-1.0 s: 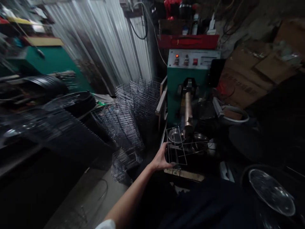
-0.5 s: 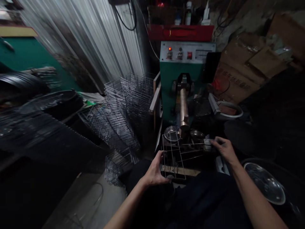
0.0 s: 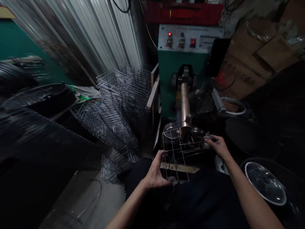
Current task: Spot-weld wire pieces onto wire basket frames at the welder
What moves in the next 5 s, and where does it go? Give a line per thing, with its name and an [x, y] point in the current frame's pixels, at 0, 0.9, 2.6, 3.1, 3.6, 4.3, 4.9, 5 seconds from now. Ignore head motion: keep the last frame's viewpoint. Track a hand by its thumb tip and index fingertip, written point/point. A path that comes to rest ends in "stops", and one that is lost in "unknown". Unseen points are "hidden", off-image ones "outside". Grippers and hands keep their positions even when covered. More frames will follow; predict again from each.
wire basket frame: [175, 156] [175, 151] [161, 195] [171, 184] [175, 160] [176, 152] stops
long U-shaped wire: [189, 145] [189, 141] hidden [190, 169] [188, 150] [186, 143] [185, 141] [186, 140]
left hand: [173, 179]/[167, 152] [174, 171]/[169, 146] outside/[157, 179] [165, 225]/[161, 178] [171, 184]/[167, 156] [170, 175]/[167, 148] [172, 173]/[168, 146] [172, 172]/[168, 145]

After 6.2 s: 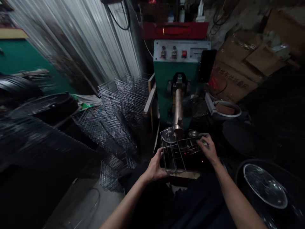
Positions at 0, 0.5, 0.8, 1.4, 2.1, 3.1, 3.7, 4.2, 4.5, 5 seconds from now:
wire basket frame: [173, 153] [171, 148] [171, 147] [171, 145] [176, 177] outside outside [185, 219] [187, 215] [189, 211]
long U-shaped wire: [185, 143] [181, 139] [181, 139] [182, 138] hidden hidden hidden hidden hidden hidden
left hand: [169, 171]/[166, 148] [168, 168]/[164, 145] [168, 166]/[164, 144] [168, 162]/[165, 141] [171, 195]/[163, 171] [165, 148]/[168, 147] [167, 158]/[167, 160] [168, 150]/[169, 152] [169, 145]/[169, 147] [169, 144]/[169, 146]
right hand: [198, 141]/[200, 145] [190, 136]/[195, 139] [189, 135]/[193, 138] [190, 134]/[195, 137] [214, 154]/[212, 149] [196, 152]/[191, 150] [190, 160]/[191, 160] [190, 152]/[188, 154] [188, 146]/[186, 147] [188, 145]/[186, 148]

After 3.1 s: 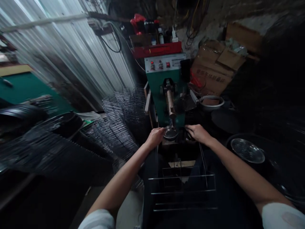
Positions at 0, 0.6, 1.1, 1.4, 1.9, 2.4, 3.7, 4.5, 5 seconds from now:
wire basket frame: [182, 181] [187, 190] [187, 178] [188, 174] [189, 171] [191, 173] [188, 183] [184, 156] [174, 152]
left hand: [165, 132]/[167, 132] [167, 140]/[168, 142] [168, 135]/[169, 137] [167, 131]/[168, 133] [167, 130]/[168, 132] [167, 130]/[168, 132] [156, 161]/[160, 158] unknown
right hand: [187, 131]/[184, 130] [186, 139]/[186, 140] [184, 134]/[184, 136] [182, 130]/[181, 131] [182, 129]/[181, 132] [181, 128]/[180, 131] [206, 138]/[206, 142] [226, 136]/[220, 138] [240, 153]/[242, 154]

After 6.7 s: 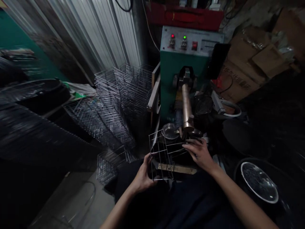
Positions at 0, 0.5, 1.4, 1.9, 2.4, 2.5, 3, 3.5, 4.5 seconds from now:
wire basket frame: [161, 156] [160, 151] [158, 144] [163, 164] [151, 149] [155, 149] [154, 147] [152, 142] [148, 132]
short wire piece: hidden hidden hidden hidden hidden hidden [182, 151] [183, 146] [182, 140]
left hand: [159, 178]/[155, 154] [159, 170]/[154, 149] [160, 164]/[154, 143] [163, 196]/[156, 161] [155, 180]/[144, 150] [156, 180]/[146, 149] [157, 178]/[146, 143] unknown
right hand: [187, 148]/[182, 147] [186, 143]/[181, 142] [253, 173]/[257, 179] unknown

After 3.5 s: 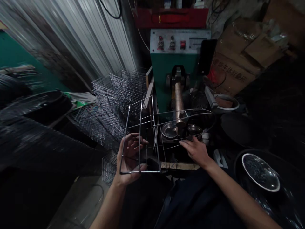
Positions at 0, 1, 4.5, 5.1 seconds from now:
wire basket frame: [145, 140] [140, 131] hidden hidden
wire basket frame: hidden hidden [152, 164] [160, 170]

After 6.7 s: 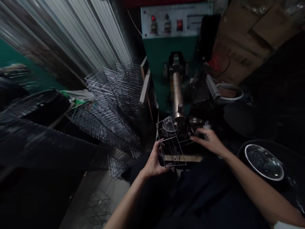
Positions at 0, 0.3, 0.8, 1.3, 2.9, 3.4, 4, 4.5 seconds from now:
wire basket frame: [171, 143] [171, 140] [171, 136] [172, 134] [172, 132] [172, 132] [172, 133] [170, 145]
long U-shaped wire: [183, 140] [180, 136] [180, 131] [181, 130] [192, 133] stops
long U-shaped wire: hidden hidden hidden hidden hidden hidden outside [197, 137]
left hand: [171, 165]/[164, 139] [170, 160]/[164, 136] [170, 154]/[164, 132] [171, 152]/[165, 130] [178, 148]/[168, 130] unknown
right hand: [191, 137]/[196, 140] [188, 132]/[192, 134] [187, 128]/[192, 130] [187, 126]/[192, 129] [277, 201]/[275, 203] [279, 220]/[276, 212] outside [223, 125]/[229, 129]

